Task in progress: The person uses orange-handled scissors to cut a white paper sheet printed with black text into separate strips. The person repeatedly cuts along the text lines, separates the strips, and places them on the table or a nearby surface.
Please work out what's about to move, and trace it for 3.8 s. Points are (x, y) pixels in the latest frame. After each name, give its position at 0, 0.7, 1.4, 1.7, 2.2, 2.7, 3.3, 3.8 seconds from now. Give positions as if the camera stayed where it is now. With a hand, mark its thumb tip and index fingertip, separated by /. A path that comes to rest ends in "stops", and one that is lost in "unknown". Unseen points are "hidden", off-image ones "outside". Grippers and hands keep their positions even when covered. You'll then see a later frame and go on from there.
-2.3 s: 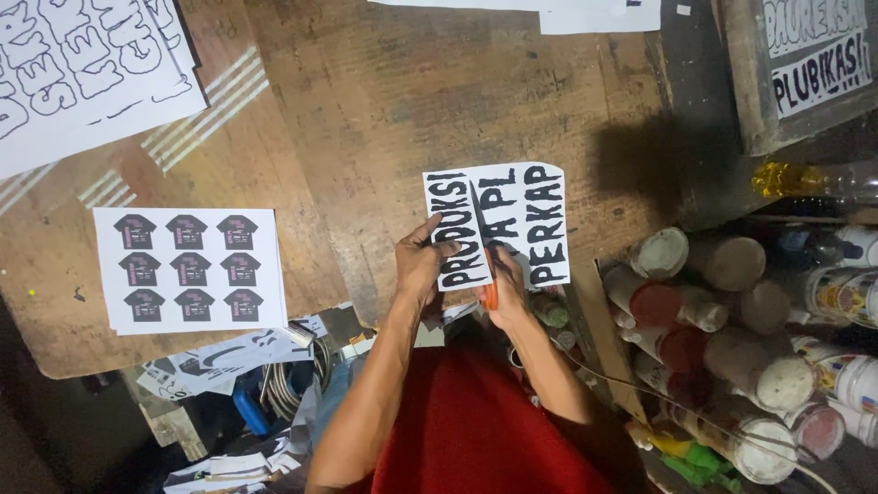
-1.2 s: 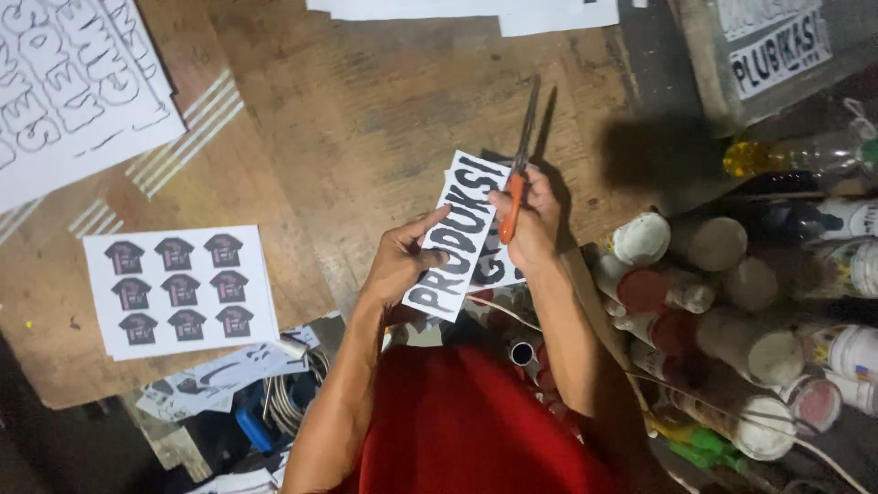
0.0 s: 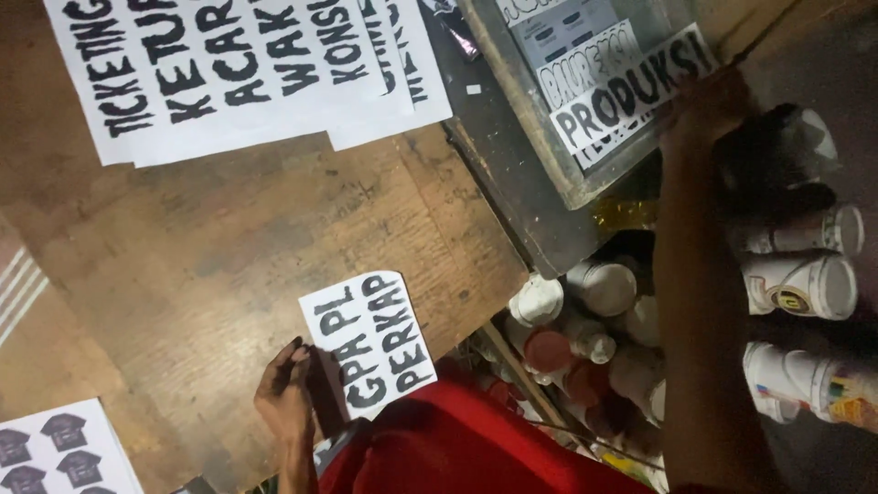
orange-handled scissors: (734, 66) (581, 222) (463, 343) (438, 361) (416, 242) (409, 358) (380, 391) (384, 391)
paper sheet printed GPA PL PERKAP: (368, 343) (362, 349) (380, 311) (357, 354) (399, 337) (294, 294) (300, 292) (301, 293)
paper strip printed PRODUKSI: (634, 91) (611, 121) (577, 172) stops
left hand: (307, 354)/(296, 344) (305, 371)/(291, 359) (325, 451)/(325, 442) (302, 427)/(293, 412) (353, 361)/(316, 305) (327, 352)/(296, 332) (330, 353)/(306, 333) (335, 353)/(313, 334)
right hand: (683, 92)/(701, 79) (708, 98)/(706, 96) (432, 355)/(468, 341) (409, 376)/(441, 342) (419, 277)/(402, 222) (401, 368)/(401, 345) (377, 396)/(374, 394) (379, 399)/(380, 392)

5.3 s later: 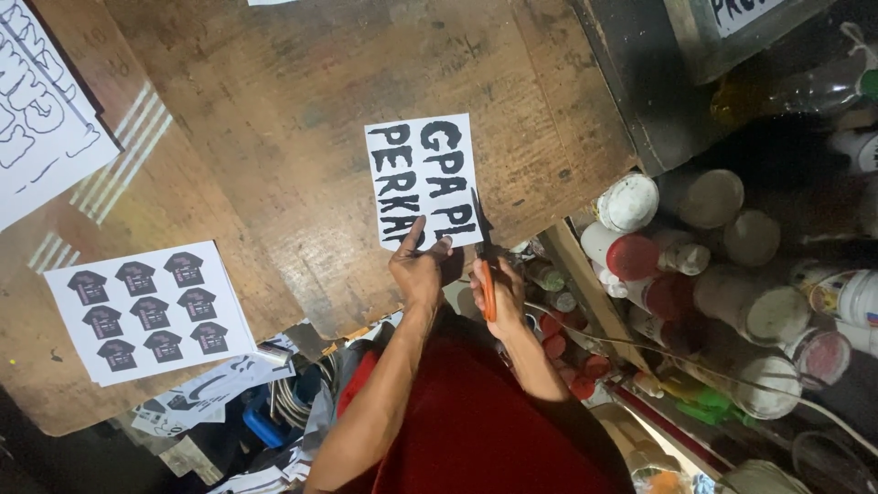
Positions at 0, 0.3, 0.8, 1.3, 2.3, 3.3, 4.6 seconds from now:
orange-handled scissors: (484, 258) (486, 251) (491, 248) (498, 236) (498, 217) (515, 136) (450, 293)
paper sheet printed GPA PL PERKAP: (423, 180) (427, 184) (432, 190) (439, 194) (443, 200) (422, 194) (381, 171)
left hand: (451, 240)/(423, 216) (454, 243)/(426, 219) (456, 248)/(429, 224) (461, 251)/(436, 228) (462, 257)/(436, 232) (392, 248)/(378, 203) (380, 240)/(358, 211)
right hand: (476, 262)/(480, 264) (481, 253)/(485, 258) (483, 249)/(487, 250) (496, 242)/(496, 240) (493, 217)/(502, 213) (481, 162)/(511, 137) (441, 305)/(453, 284)

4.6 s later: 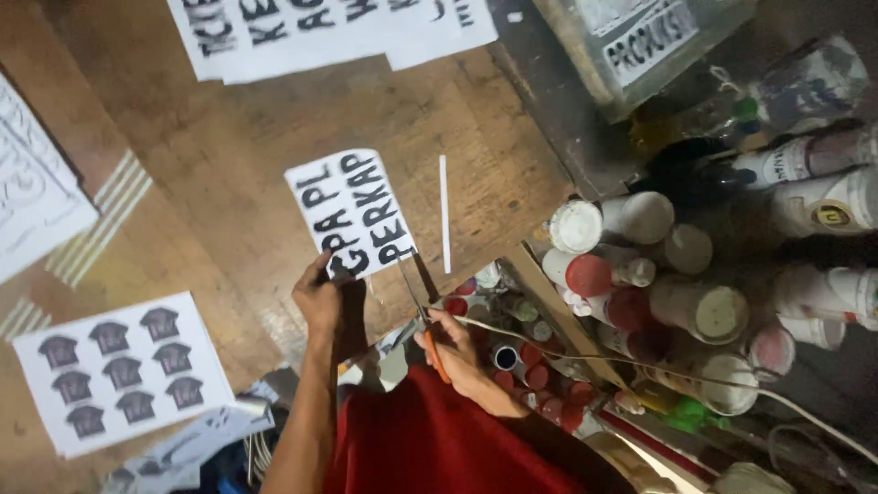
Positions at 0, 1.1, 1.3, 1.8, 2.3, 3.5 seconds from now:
orange-handled scissors: (424, 322) (415, 315) (416, 314) (416, 310) (416, 303) (415, 288)
paper sheet printed GPA PL PERKAP: (351, 214) (368, 218) (368, 218) (373, 220) (378, 225) (381, 230)
left hand: (354, 277)/(331, 253) (372, 279)/(349, 256) (372, 279)/(350, 256) (376, 282)/(355, 259) (380, 286)/(358, 264) (364, 262)/(349, 246)
right hand: (417, 335)/(426, 314) (410, 316)/(409, 314) (411, 318)/(410, 314) (410, 312)/(411, 310) (408, 305)/(413, 310) (407, 293)/(413, 297)

